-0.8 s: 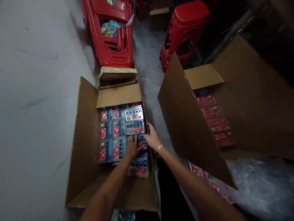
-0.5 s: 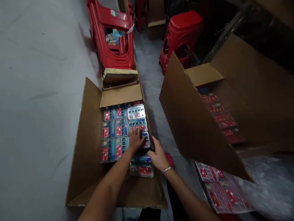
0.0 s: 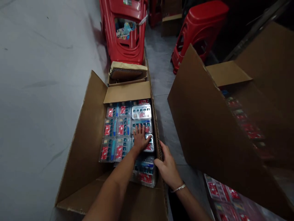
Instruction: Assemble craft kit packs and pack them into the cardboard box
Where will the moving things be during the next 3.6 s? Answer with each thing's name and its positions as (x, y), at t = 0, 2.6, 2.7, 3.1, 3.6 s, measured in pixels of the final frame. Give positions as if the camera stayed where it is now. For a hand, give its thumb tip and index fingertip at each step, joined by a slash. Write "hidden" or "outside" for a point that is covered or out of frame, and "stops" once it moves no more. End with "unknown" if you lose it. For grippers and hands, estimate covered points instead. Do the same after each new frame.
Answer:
open cardboard box of blue kit packs: (120, 146) hidden hidden (121, 142) (124, 141)

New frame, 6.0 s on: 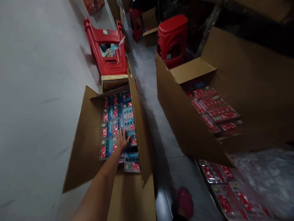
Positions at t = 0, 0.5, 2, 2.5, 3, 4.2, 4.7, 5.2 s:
open cardboard box of blue kit packs: (115, 140) (115, 140) (110, 129) hidden hidden hidden hidden hidden

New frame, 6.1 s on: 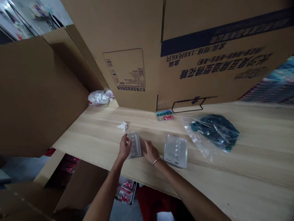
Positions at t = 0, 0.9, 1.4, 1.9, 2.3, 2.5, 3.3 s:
stack of clear plastic trays: (134, 145) hidden hidden (140, 146) stops
clear plastic blister tray: hidden hidden (121, 159) (121, 159) (121, 159) (121, 159) (146, 186)
clear plastic blister tray: hidden hidden hidden hidden (192, 170) (225, 183) (250, 179)

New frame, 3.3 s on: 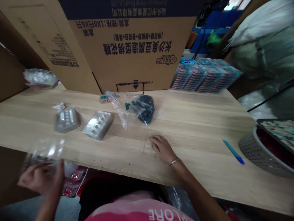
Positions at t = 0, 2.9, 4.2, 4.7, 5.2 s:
teal pen with blue cap: hidden (79, 207) hidden hidden (85, 195)
left hand: (70, 163)/(61, 170) (74, 216)/(79, 210) outside unknown
right hand: (156, 145)/(150, 140) (70, 208)/(74, 206) unknown

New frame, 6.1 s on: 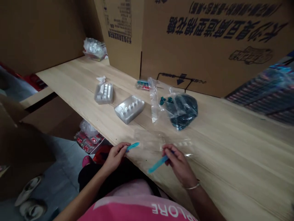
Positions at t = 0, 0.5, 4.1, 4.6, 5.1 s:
teal pen with blue cap: (132, 146) (147, 143) (160, 137) stops
teal pen with blue cap: (161, 161) (199, 138) (204, 153) stops
metal tray of small pieces: hidden outside outside (261, 135) (252, 138)
left hand: (127, 147)/(130, 146) (145, 146)/(146, 142) (177, 163)/(179, 150) unknown
right hand: (163, 150)/(161, 149) (200, 138)/(198, 137) outside (245, 143)/(242, 139) outside

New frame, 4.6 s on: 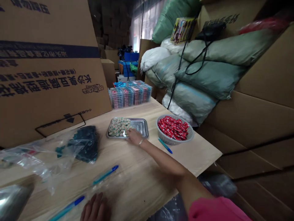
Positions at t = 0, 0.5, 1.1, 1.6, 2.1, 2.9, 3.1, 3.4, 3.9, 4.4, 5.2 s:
red sachet: hidden hidden (99, 189) (122, 183) (121, 182) (121, 189) stops
red sachet: hidden hidden (92, 206) (83, 218) outside outside outside outside outside hidden hidden
small beige and green piece: hidden hidden hidden hidden hidden hidden hidden hidden hidden (121, 138) (123, 153)
small beige and green piece: hidden hidden hidden hidden hidden hidden hidden hidden hidden (125, 137) (132, 153)
right hand: (131, 135)/(130, 132) (169, 128)/(167, 127) (151, 139)/(150, 137) (171, 130)/(171, 128) (159, 133)/(158, 133) (121, 184)/(119, 187) (123, 144)/(121, 145) (119, 134)/(117, 131) (124, 140)/(123, 141) (125, 137)/(124, 138) (133, 154)/(133, 156)

